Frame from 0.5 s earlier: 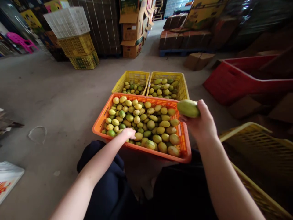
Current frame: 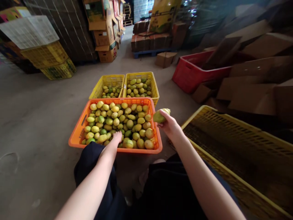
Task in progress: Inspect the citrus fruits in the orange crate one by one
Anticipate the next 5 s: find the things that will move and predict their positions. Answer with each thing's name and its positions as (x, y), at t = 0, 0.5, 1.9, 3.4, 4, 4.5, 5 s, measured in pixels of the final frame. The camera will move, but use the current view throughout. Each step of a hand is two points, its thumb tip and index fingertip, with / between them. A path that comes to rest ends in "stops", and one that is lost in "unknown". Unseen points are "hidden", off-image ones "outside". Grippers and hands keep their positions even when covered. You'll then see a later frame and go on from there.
green-yellow oblong lemon: (161, 116) (144, 113) (118, 108) (119, 107) (125, 107) stops
large yellow lemon: (117, 125) (121, 110) (101, 109) (106, 107) (107, 106) (105, 107) (105, 109)
left hand: (128, 135)/(126, 132) (120, 108)/(121, 106) (94, 102)/(106, 103) (104, 102)/(108, 102) (104, 103)/(109, 98) (104, 104)/(110, 99) (103, 103)/(107, 99)
right hand: (159, 110)/(160, 114) (142, 107)/(144, 110) (124, 99)/(115, 105) (118, 98)/(119, 103) (127, 97)/(124, 100) (124, 98)/(121, 103) (129, 96)/(125, 102)

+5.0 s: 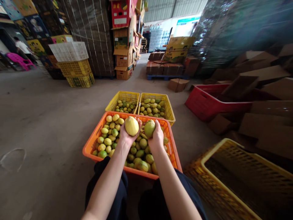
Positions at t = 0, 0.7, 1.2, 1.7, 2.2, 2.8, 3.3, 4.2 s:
green-yellow oblong lemon: (150, 128) (129, 135) (129, 126) (130, 127) (131, 127) (129, 125) (130, 124) (129, 116)
large yellow lemon: (132, 126) (138, 127) (143, 127) (143, 128) (152, 124) (148, 128) (147, 126) (149, 121)
right hand: (156, 118)/(150, 122) (122, 138)/(128, 124) (132, 133)/(141, 119) (132, 133)/(140, 121) (152, 118)/(156, 119) (151, 116)/(149, 121) (151, 119)/(146, 121) (147, 119)/(152, 116)

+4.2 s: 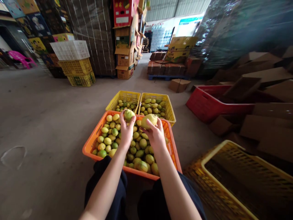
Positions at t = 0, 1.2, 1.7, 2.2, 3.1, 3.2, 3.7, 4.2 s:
green-yellow oblong lemon: (129, 116) (131, 117) (131, 121) (131, 122) (131, 123) (131, 123) (132, 124) (131, 125)
left hand: (134, 115)/(126, 111) (127, 114)/(129, 111) (126, 115)/(133, 115) (127, 116)/(135, 113) (127, 117)/(134, 116) (127, 115)/(134, 115) (128, 116)/(133, 116) (128, 119)/(133, 116)
right hand: (147, 119)/(152, 116) (158, 114)/(153, 117) (157, 117)/(150, 118) (155, 115)/(149, 119) (154, 116)/(151, 119) (153, 116)/(150, 119) (152, 116)/(149, 118) (154, 117)/(151, 119)

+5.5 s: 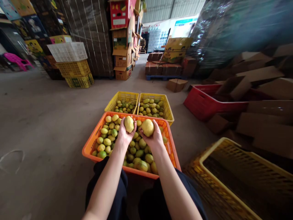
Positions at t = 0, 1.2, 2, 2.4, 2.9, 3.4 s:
green-yellow oblong lemon: (129, 124) (128, 124) (128, 125) (127, 123) (127, 119) (132, 118)
left hand: (125, 117)/(130, 117) (125, 121)/(128, 117) (126, 120)/(129, 117) (123, 119)/(128, 117) (130, 116)/(124, 113) (140, 120)/(132, 110)
right hand: (152, 120)/(148, 122) (148, 120)/(145, 122) (149, 125)/(146, 123) (148, 123)/(146, 123) (142, 122)/(149, 120) (142, 125)/(148, 115)

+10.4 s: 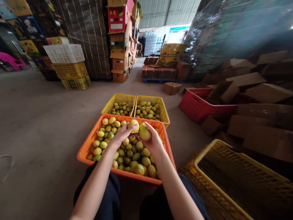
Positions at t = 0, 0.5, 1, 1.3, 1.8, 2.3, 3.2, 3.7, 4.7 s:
small yellow lemon: (133, 126) (126, 124) (125, 124) (123, 125) (119, 124) (123, 122) (127, 116) (130, 119) (129, 117)
large bumpy yellow-green lemon: (145, 131) (147, 133) (142, 133) (144, 133) (143, 132) (143, 129) (149, 122) (149, 122) (149, 120)
left hand: (137, 123)/(137, 126) (123, 117)/(128, 122) (122, 120)/(128, 121) (120, 119)/(123, 121) (117, 121)/(119, 117) (119, 118)/(128, 118) (128, 118)/(121, 112) (131, 118)/(126, 112) (128, 119)/(130, 114)
right hand: (143, 122)/(142, 125) (149, 124)/(148, 126) (143, 125)/(142, 126) (146, 127)/(142, 128) (146, 128)/(140, 127) (145, 123)/(138, 126) (141, 126)/(150, 121) (143, 127)/(152, 119) (154, 121)/(152, 118)

